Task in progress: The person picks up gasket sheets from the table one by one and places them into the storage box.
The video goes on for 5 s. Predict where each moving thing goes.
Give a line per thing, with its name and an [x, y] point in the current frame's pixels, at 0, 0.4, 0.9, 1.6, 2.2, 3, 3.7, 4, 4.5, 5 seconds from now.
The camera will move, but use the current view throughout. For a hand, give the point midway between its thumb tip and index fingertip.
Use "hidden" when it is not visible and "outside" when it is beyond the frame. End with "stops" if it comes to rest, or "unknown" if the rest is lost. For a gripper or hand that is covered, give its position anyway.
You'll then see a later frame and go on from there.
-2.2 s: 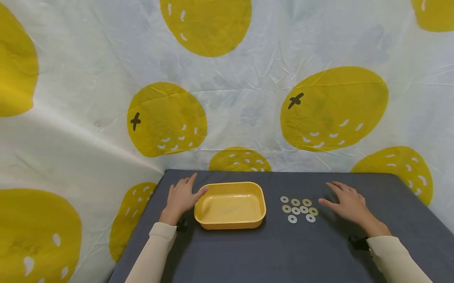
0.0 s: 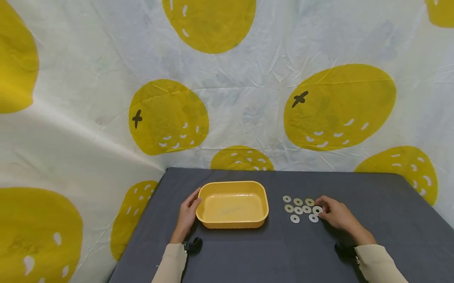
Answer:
round metal gasket: [317, 210] [317, 208] [309, 200] [291, 191] [274, 186] [237, 185] [219, 186] [213, 187] [212, 193] [212, 195]
right hand: [322, 211] [319, 210] [312, 203] [294, 193] [277, 189] [240, 188] [221, 189] [216, 190] [214, 195] [215, 197]

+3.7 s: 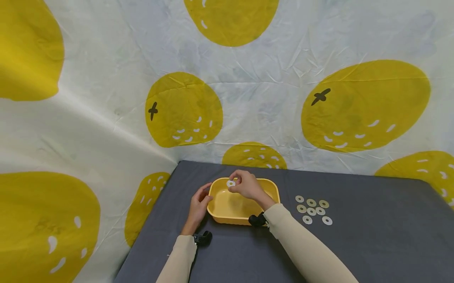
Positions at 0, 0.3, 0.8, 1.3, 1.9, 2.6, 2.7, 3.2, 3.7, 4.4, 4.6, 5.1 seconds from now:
round metal gasket: [231, 183] [226, 184] [224, 190] [223, 191] [224, 197] stops
right hand: [234, 186] [229, 187] [226, 192] [226, 193] [226, 194] [235, 186] [239, 186] [291, 189] [324, 187] [330, 198] [330, 201] [330, 204]

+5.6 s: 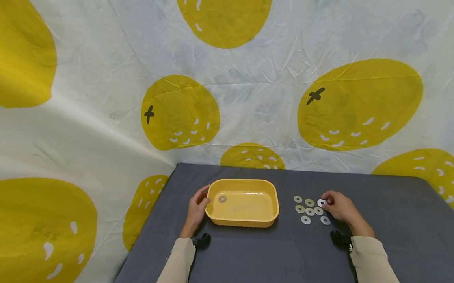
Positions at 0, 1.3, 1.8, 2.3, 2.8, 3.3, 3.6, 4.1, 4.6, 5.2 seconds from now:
round metal gasket: [322, 203] [326, 200] [326, 197] [323, 193] [318, 191] [315, 189] [311, 190] [298, 190] [284, 188] [265, 188]
right hand: [329, 204] [330, 203] [329, 199] [326, 196] [322, 194] [318, 191] [314, 191] [301, 192] [287, 190] [268, 190]

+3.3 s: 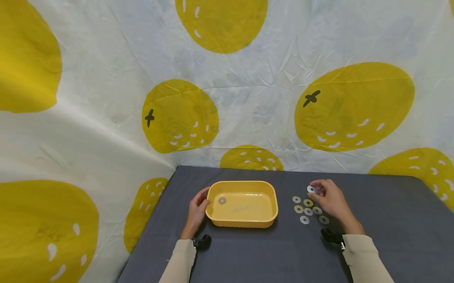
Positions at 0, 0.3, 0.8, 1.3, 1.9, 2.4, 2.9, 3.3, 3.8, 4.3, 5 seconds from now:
round metal gasket: [312, 189] [309, 190] [296, 190] [282, 188] [264, 188] [249, 188] [240, 191] [236, 194] [230, 195] stops
right hand: [315, 191] [312, 191] [299, 192] [285, 190] [267, 191] [251, 191] [242, 193] [238, 196] [232, 197] stops

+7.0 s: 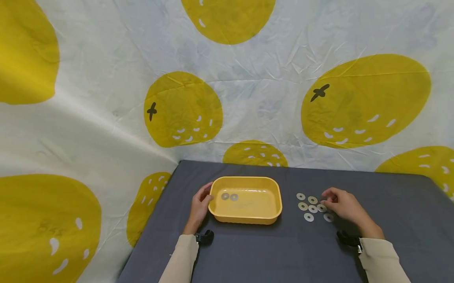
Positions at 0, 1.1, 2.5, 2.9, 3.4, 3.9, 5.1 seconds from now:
round metal gasket: [322, 208] [322, 208] [325, 198] [324, 195] [324, 193] [323, 192] [300, 191]
right hand: [328, 202] [328, 209] [329, 200] [327, 198] [327, 196] [326, 195] [304, 194]

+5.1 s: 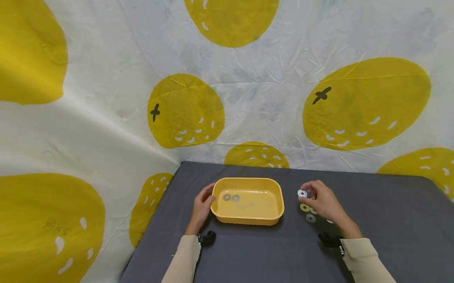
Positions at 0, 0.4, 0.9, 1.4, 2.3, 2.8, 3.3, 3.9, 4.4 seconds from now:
round metal gasket: [302, 193] [291, 188] [271, 185] [255, 186] [242, 190] [243, 191] [243, 193] [245, 197] [244, 198]
right hand: [305, 196] [294, 189] [275, 186] [257, 187] [245, 192] [245, 194] [246, 195] [247, 193] [264, 183]

